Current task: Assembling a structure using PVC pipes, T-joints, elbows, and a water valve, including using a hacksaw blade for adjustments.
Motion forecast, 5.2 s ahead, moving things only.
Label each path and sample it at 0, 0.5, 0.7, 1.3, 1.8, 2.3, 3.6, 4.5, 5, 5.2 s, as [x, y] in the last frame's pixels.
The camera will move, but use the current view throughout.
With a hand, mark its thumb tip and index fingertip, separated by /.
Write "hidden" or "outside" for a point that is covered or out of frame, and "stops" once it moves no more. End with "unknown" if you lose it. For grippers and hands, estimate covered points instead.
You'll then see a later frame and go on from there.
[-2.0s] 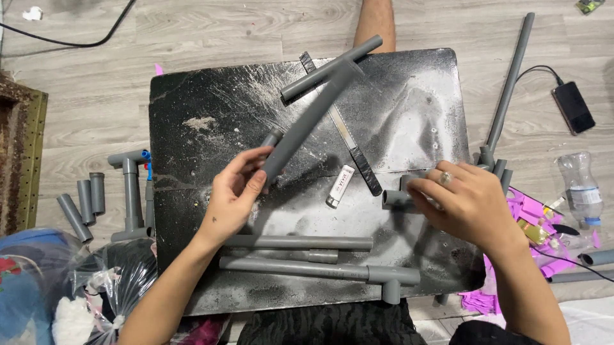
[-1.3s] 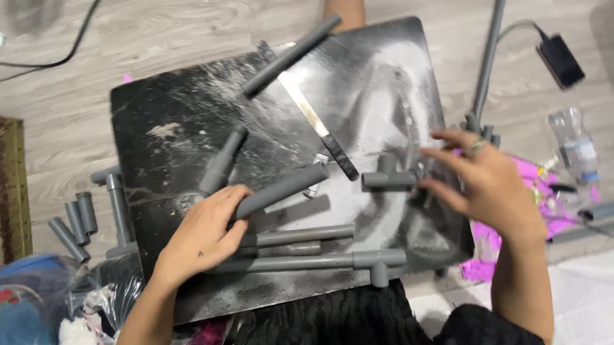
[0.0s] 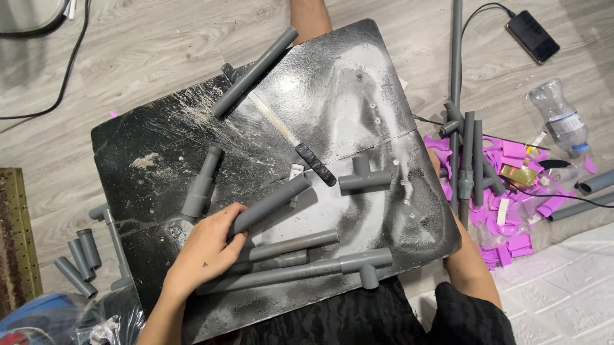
thick gray PVC pipe: [266, 207] [268, 207] [268, 209] [274, 212] [277, 225] [277, 223] [274, 221] [273, 234] stops
thin gray PVC pipe: [254, 73] [254, 73] [254, 73] [254, 73] [254, 73] [254, 73] [254, 73] [254, 73] [255, 88] [266, 83]
gray PVC T-joint: hidden hidden hidden [470, 144] [420, 159] [378, 165] [455, 143] [355, 165] [363, 157] [366, 155]
left hand: [239, 237]/[246, 221] [240, 236]/[249, 221] [242, 237]/[249, 223] [244, 241]/[253, 216] [245, 243]/[255, 223] [247, 244]/[257, 224] [244, 242]/[255, 216] [224, 210]/[226, 206] [235, 87]/[240, 70] [282, 64]/[267, 65]
right hand: [401, 154]/[400, 140] [433, 142]/[432, 130] [438, 141]/[436, 130] [453, 118]/[450, 124] [386, 147]/[385, 157] [351, 141]/[353, 159] [460, 110]/[443, 125] [341, 180]/[345, 157] [347, 170]/[353, 147] [356, 172]/[360, 150]

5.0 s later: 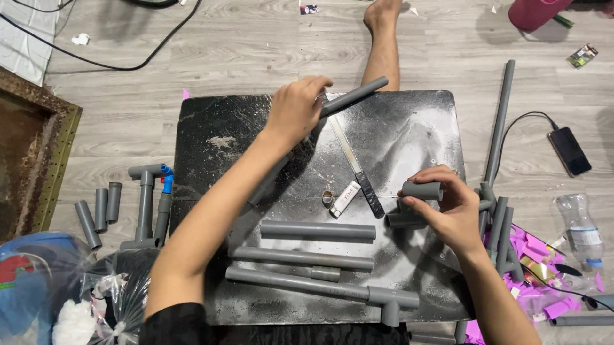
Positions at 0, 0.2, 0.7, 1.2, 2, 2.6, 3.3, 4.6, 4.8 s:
thin gray PVC pipe: [343, 101] [347, 100] [317, 152] [294, 207] [291, 226] [286, 226] [291, 230] [290, 225] [289, 221]
gray PVC T-joint: [422, 191] [425, 190] [433, 183] [374, 211] [375, 223] [374, 216] [376, 230] [375, 222] [375, 212]
left hand: [317, 94]/[328, 82] [361, 89]/[347, 85] [326, 150]/[339, 140] [304, 209]/[310, 192] [303, 227]/[314, 204] [298, 222]/[310, 205] [303, 231]/[313, 211] [305, 228]/[317, 204] [303, 225]/[313, 200]
right hand: [402, 198]/[416, 179] [411, 202]/[422, 184] [407, 190]/[427, 171] [353, 221]/[359, 204] [356, 231]/[355, 218] [358, 236]/[358, 208] [354, 242]/[353, 223] [355, 238]/[355, 201] [357, 217]/[367, 198]

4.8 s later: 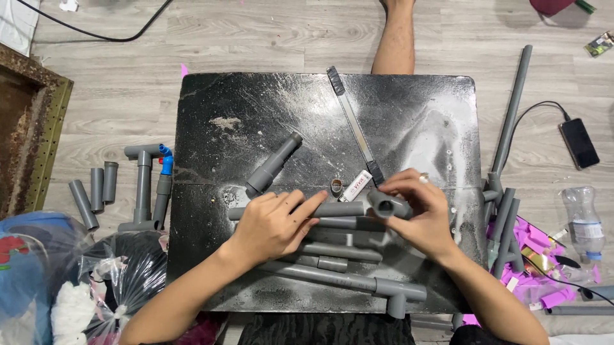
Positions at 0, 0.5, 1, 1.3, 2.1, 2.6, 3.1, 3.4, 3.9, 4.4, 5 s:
thin gray PVC pipe: [299, 211] [301, 213] [305, 213] [306, 212] [307, 206] [316, 183] [317, 214] [319, 185] [308, 183] stops
gray PVC T-joint: [389, 204] [393, 203] [388, 210] [390, 214] [381, 210] [402, 184] [402, 224] [417, 194] [395, 186] [317, 200] [266, 144]
short gray pipe with reducer coupling: [273, 164] [273, 164] [273, 164] [273, 164] [273, 164] [273, 164] [273, 164] [273, 164] [256, 146] [246, 130] [266, 169]
left hand: [315, 216]/[325, 190] [314, 218]/[329, 195] [316, 215]/[333, 195] [318, 215]/[333, 196] [318, 209]/[323, 188] [302, 187]/[304, 170] [308, 217]/[313, 197] [299, 196]/[299, 179] [302, 194]/[298, 173] [316, 205]/[316, 182] [262, 150]/[257, 135]
right hand: [369, 209]/[382, 189] [378, 205]/[388, 189] [383, 206]/[380, 197] [383, 213]/[378, 204] [371, 214]/[360, 198] [392, 200]/[404, 165] [383, 237]/[373, 207] [393, 200]/[403, 157] [382, 193]/[404, 175] [350, 226]/[350, 198] [379, 186]/[390, 163]

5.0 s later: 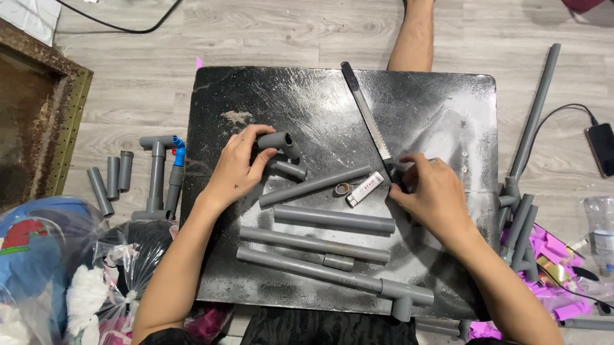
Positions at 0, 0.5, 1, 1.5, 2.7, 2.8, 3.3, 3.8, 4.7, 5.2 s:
gray PVC T-joint: [279, 144] [260, 138] [256, 130] [259, 138] [310, 128] [310, 128] [312, 131] stops
hacksaw blade with taped ends: [373, 129] [378, 120] [359, 163] [357, 139] [340, 145] [341, 148] [330, 136] [327, 133] [322, 123] [321, 122]
left hand: [275, 150]/[271, 134] [248, 136]/[257, 120] [247, 131]/[256, 116] [268, 148]/[267, 125] [316, 137]/[303, 121] [316, 137]/[303, 121] [316, 139]/[307, 126] stops
right hand: [391, 189]/[404, 166] [427, 166]/[424, 159] [415, 174]/[409, 178] [415, 179]/[409, 172] [380, 188]/[378, 178] [381, 190]/[378, 181] [375, 184]/[371, 168] [371, 177]/[364, 160] [371, 169]/[362, 156] [369, 158]/[361, 154]

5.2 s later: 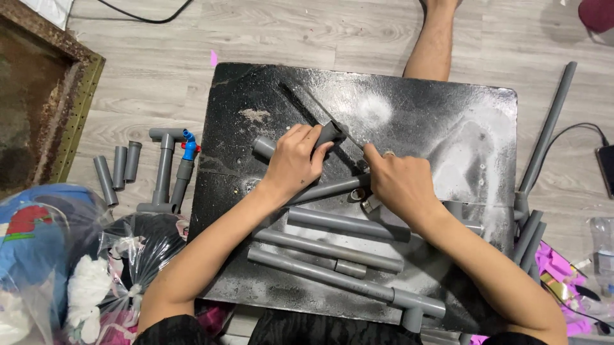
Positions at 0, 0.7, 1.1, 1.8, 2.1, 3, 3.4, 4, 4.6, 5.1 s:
gray PVC T-joint: [329, 134] [331, 136] [331, 135] [334, 145] [334, 146] [334, 148] [335, 154] stops
hacksaw blade with taped ends: [338, 126] [356, 148] [353, 142] [350, 143] [359, 155] [358, 153] [352, 149] [331, 125] [349, 152] [351, 151]
left hand: [332, 141]/[323, 129] [333, 143]/[325, 131] [332, 142]/[325, 130] [338, 152]/[332, 138] [337, 153]/[331, 140] [340, 154]/[333, 141] [343, 159]/[336, 145] stops
right hand: [383, 164]/[375, 159] [406, 197]/[399, 192] [398, 192]/[394, 184] [388, 190]/[385, 182] [403, 210]/[400, 202] [402, 212]/[396, 200] [400, 213]/[394, 196] [377, 180]/[371, 163] [393, 219]/[390, 204] [393, 211]/[388, 200]

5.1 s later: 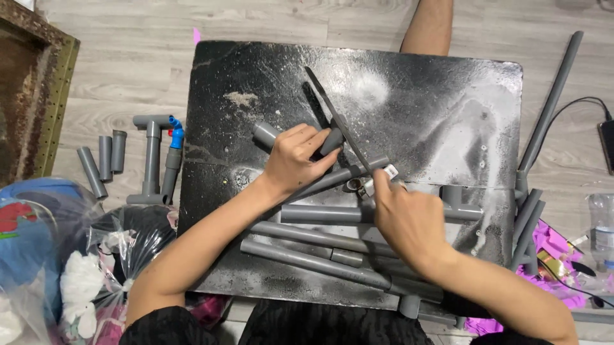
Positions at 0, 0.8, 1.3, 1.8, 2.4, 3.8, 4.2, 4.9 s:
gray PVC T-joint: [332, 140] [332, 138] [332, 137] [331, 140] [331, 140] [324, 145] [324, 143] [319, 129]
hacksaw blade with taped ends: [346, 134] [350, 140] [353, 142] [350, 140] [328, 116] [346, 144] [349, 143] [334, 132]
left hand: [340, 145]/[330, 133] [339, 143]/[330, 132] [342, 142]/[330, 131] [341, 144]/[330, 133] [341, 146]/[329, 136] [333, 150]/[323, 139] [331, 147]/[323, 135] [320, 138]/[313, 125]
right hand: [392, 195]/[386, 185] [397, 202]/[391, 189] [401, 205]/[396, 193] [393, 199]/[390, 187] [377, 169]/[373, 159] [387, 188]/[394, 185] [385, 186]/[390, 182] [379, 188]/[367, 158]

